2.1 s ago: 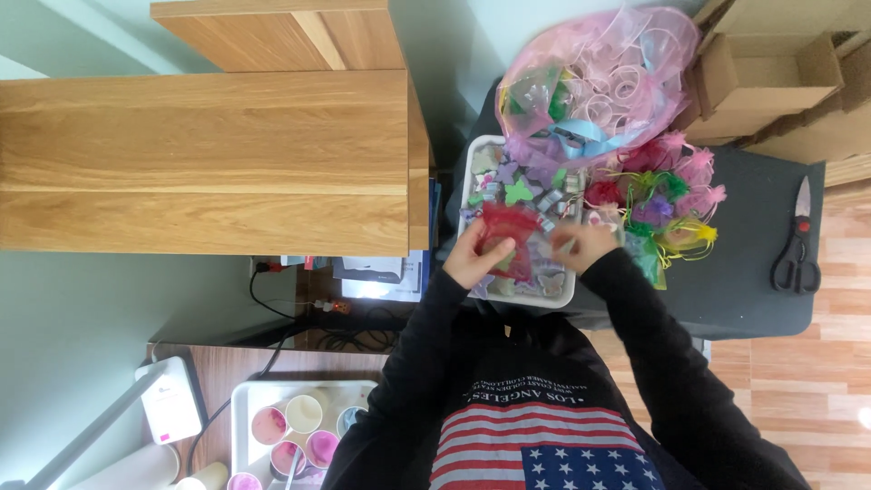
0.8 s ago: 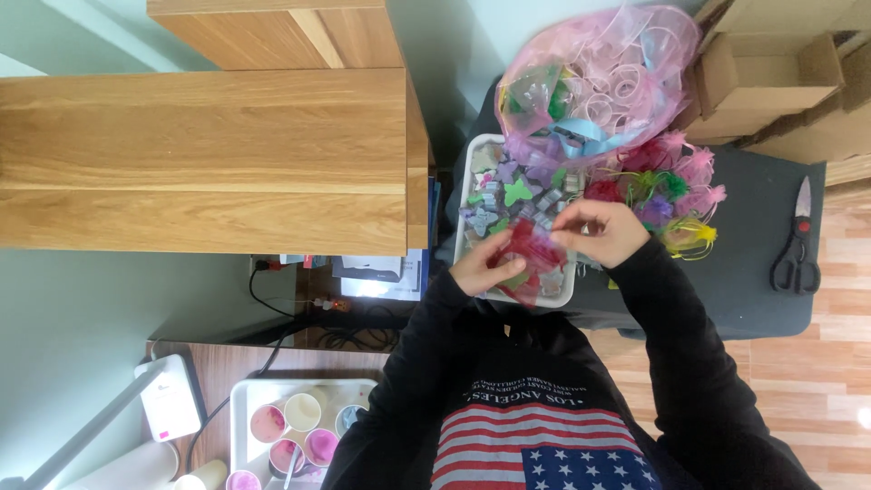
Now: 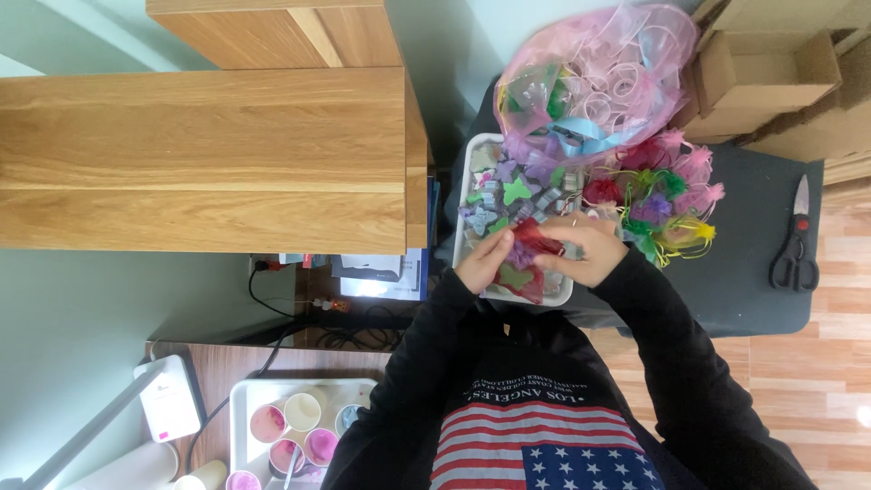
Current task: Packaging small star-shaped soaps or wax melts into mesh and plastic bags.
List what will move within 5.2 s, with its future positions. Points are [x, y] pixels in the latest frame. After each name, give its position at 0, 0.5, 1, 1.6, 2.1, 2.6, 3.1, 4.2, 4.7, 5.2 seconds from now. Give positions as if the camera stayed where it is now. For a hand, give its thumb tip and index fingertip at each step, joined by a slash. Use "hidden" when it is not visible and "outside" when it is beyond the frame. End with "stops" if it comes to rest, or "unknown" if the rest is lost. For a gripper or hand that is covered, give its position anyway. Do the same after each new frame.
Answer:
red mesh drawstring bag: [527, 259] [526, 249] [528, 246] [534, 245] [539, 247] [534, 240] [526, 242] [592, 245] [625, 241] [640, 223]
patterned purple butterfly soap: [520, 253] [526, 247] [527, 248] [526, 242] [537, 251] [527, 243] [518, 249] [590, 238] [625, 241] hidden
left hand: [509, 234]/[527, 226] [514, 226]/[523, 223] [514, 221]/[522, 221] [543, 258]/[536, 220] [528, 240]/[528, 222] [508, 217]/[513, 213] [487, 212]/[489, 217] [552, 209]/[547, 213] [611, 252]/[599, 245] [592, 216]/[583, 202]
right hand: [539, 264]/[535, 234] [537, 248]/[541, 229] [552, 239]/[554, 228] [560, 233]/[565, 222] [550, 244]/[561, 214] [550, 233]/[563, 221] [572, 223]/[562, 214] [595, 253]/[599, 239] [630, 250]/[646, 238] [627, 213]/[650, 189]

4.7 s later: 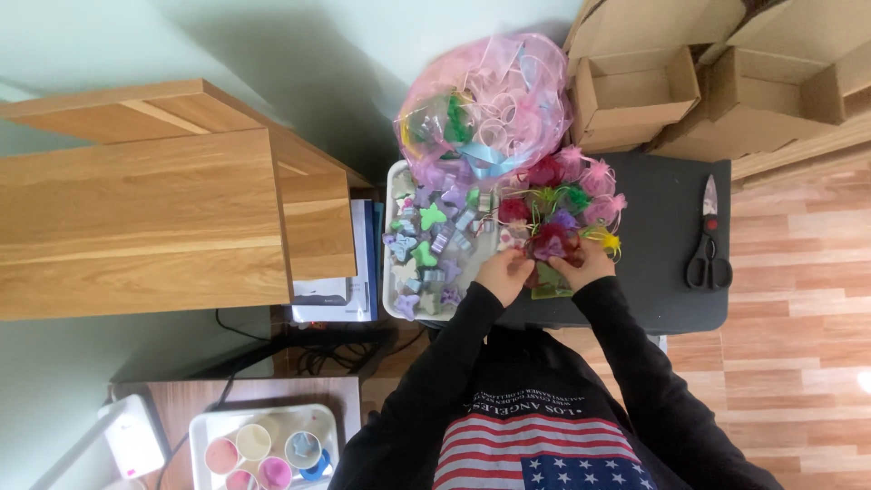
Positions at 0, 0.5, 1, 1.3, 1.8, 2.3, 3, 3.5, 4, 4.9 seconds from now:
red mesh drawstring bag: [550, 249] [542, 238] hidden hidden hidden hidden [519, 275] stops
patterned purple butterfly soap: [550, 249] hidden hidden hidden hidden hidden [527, 269] stops
green mesh drawstring bag: [444, 118] [444, 118] [444, 118] [445, 120] [449, 115] [445, 216] [387, 280] [385, 280] [399, 281] [403, 284]
lavender butterfly soap: hidden hidden hidden hidden hidden hidden hidden [457, 237] [453, 242] [429, 267]
left hand: [531, 264]/[523, 256] [495, 236]/[488, 221] [460, 178]/[459, 160] [457, 169]/[451, 139] [459, 175]/[448, 143] [480, 269]/[434, 181] [419, 289]/[381, 248] [419, 287]/[370, 243] [433, 291]/[390, 239] [439, 289]/[399, 236]
right hand: [551, 259]/[568, 245] [526, 231]/[544, 206] [470, 170]/[464, 154] [460, 147]/[457, 126] [477, 143]/[471, 128] [477, 213]/[473, 199] [463, 247]/[458, 235] [459, 250]/[449, 242] [466, 247]/[465, 225] [441, 279]/[445, 258]

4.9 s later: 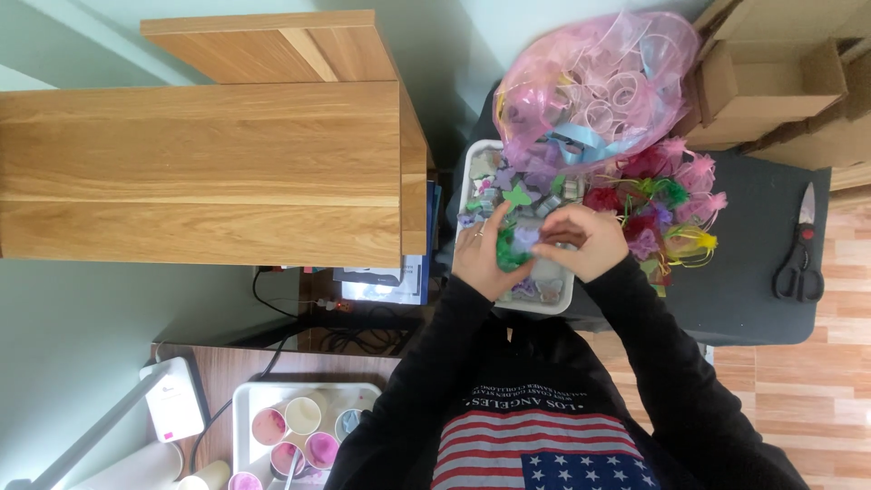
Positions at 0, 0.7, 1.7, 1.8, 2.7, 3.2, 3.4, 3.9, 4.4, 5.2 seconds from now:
green mesh drawstring bag: [510, 249] [512, 251] [527, 261] [528, 263] [516, 243] [525, 249] [524, 250] [523, 253] [523, 246] [501, 249]
lavender butterfly soap: [527, 237] hidden [518, 277] [519, 279] [507, 262] [516, 272] [516, 275] [515, 280] [519, 271] hidden
light blue star soap: hidden hidden hidden hidden hidden [557, 204] [545, 225] [531, 245] [519, 249] [495, 253]
left hand: [533, 262]/[504, 201] [535, 260]/[507, 209] [526, 249]/[518, 223] [525, 247]/[523, 225] [512, 252]/[505, 228] [520, 259]/[514, 232] [521, 258]/[514, 231] [521, 256]/[516, 230] [501, 237]/[507, 225] [460, 218]/[479, 218]
right hand: [539, 251]/[546, 229] [516, 265]/[516, 257] [546, 225]/[541, 221] [547, 226]/[541, 223] [554, 246]/[563, 231] [578, 208]/[586, 200] [562, 231]/[565, 222] [550, 234]/[539, 232] [552, 240]/[550, 229] [565, 254]/[559, 245]

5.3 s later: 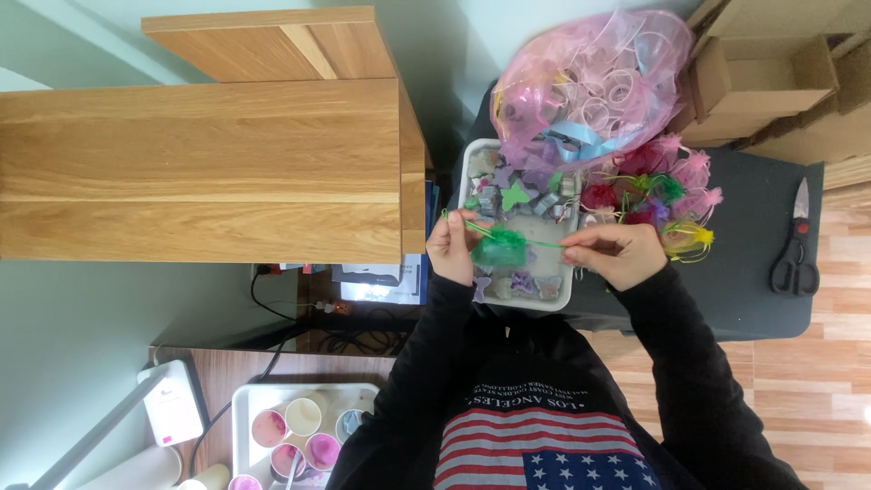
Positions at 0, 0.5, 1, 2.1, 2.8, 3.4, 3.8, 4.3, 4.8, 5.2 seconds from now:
green mesh drawstring bag: [499, 248] [516, 253] [532, 263] [649, 230] [634, 227] [643, 231] stops
lavender butterfly soap: hidden hidden hidden hidden [619, 247] [637, 258] stops
light blue star soap: [497, 252] [514, 257] hidden [645, 222] [628, 223] [645, 229] stops
pink mesh drawstring bag: [523, 105] [523, 105] [523, 105] [523, 105] [523, 105] [523, 105] [523, 105] [534, 122] [551, 105] [587, 154]
left hand: [454, 215]/[472, 216] [455, 213]/[470, 219] [495, 210]/[510, 217] [617, 255]/[598, 218] [605, 267]/[582, 227] [601, 240]/[582, 243] [559, 164]/[560, 142] [540, 153]/[512, 117] [568, 139]/[559, 120] [562, 179]/[570, 179]
right hand: [572, 254]/[565, 243] [590, 262]/[581, 244] [534, 280]/[529, 242] [628, 208]/[625, 201] [607, 209]/[603, 202] [637, 177]/[636, 168] [576, 146]/[567, 136] [544, 143]/[549, 119] [579, 117]/[574, 108] [591, 192]/[594, 178]

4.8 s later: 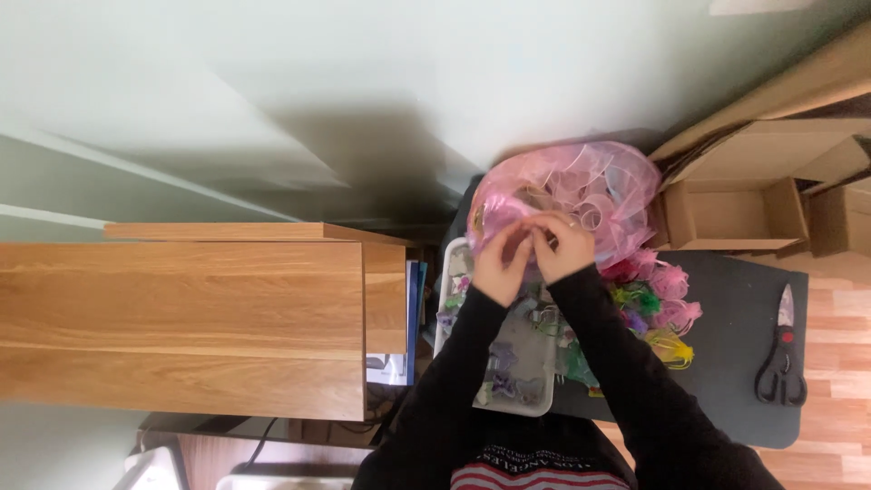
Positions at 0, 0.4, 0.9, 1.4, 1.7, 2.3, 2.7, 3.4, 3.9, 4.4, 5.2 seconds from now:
pink mesh drawstring bag: [505, 220] [534, 280] [522, 353] [496, 363] [498, 362] [489, 369] [498, 385] [477, 355] [478, 350] [493, 365] [502, 393]
green butterfly soap: [491, 306] [491, 306] [491, 306] [491, 306] [491, 306] [491, 306] [491, 306] [496, 299] [507, 301] [504, 363] [516, 342]
left hand: [527, 243]/[520, 222] [518, 288]/[528, 284] [536, 359]/[521, 354] [503, 363]/[497, 359] [488, 365]/[474, 350] [483, 361]/[468, 351] [510, 425]/[506, 345] [497, 358]/[469, 308] [497, 351]/[465, 301] [515, 363]/[485, 299] [514, 379]/[493, 302]
right hand: [536, 227]/[530, 219] [541, 310]/[543, 299] [531, 350]/[531, 344] [502, 380]/[513, 342] [524, 364]/[522, 353] [509, 378]/[494, 368] [514, 380]/[503, 343] [508, 304]/[499, 282] [517, 303]/[522, 283] [515, 361]/[504, 337] [528, 343]/[522, 323]

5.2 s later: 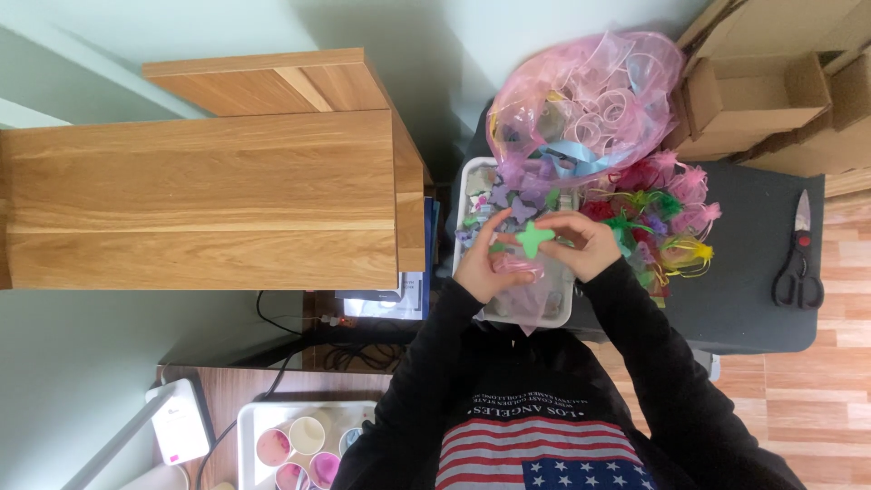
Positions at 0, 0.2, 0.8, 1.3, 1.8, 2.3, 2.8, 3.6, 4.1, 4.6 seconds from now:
pink mesh drawstring bag: [521, 287] [516, 276] [523, 275] [518, 277] [531, 284] [532, 295] [525, 310] [507, 291] [512, 262] [521, 248]
green butterfly soap: [533, 238] [543, 225] [527, 241] [524, 242] [542, 231] [534, 251] [537, 275] [509, 265] [490, 259] [517, 265]
left hand: [531, 282]/[507, 210] [527, 270]/[502, 207] [540, 281]/[507, 199] [535, 269]/[498, 200] [518, 272]/[514, 257] [524, 276]/[525, 269] [523, 278]/[513, 268] [524, 268]/[518, 260] [525, 264]/[518, 251] [529, 277]/[533, 255]
right hand: [543, 249]/[537, 228] [556, 233]/[554, 213] [541, 243]/[537, 219] [537, 246]/[536, 228] [554, 235]/[556, 216] [546, 249]/[546, 232] [541, 272]/[536, 257] [529, 284]/[520, 272] [526, 258]/[523, 244] [527, 245]/[521, 230]

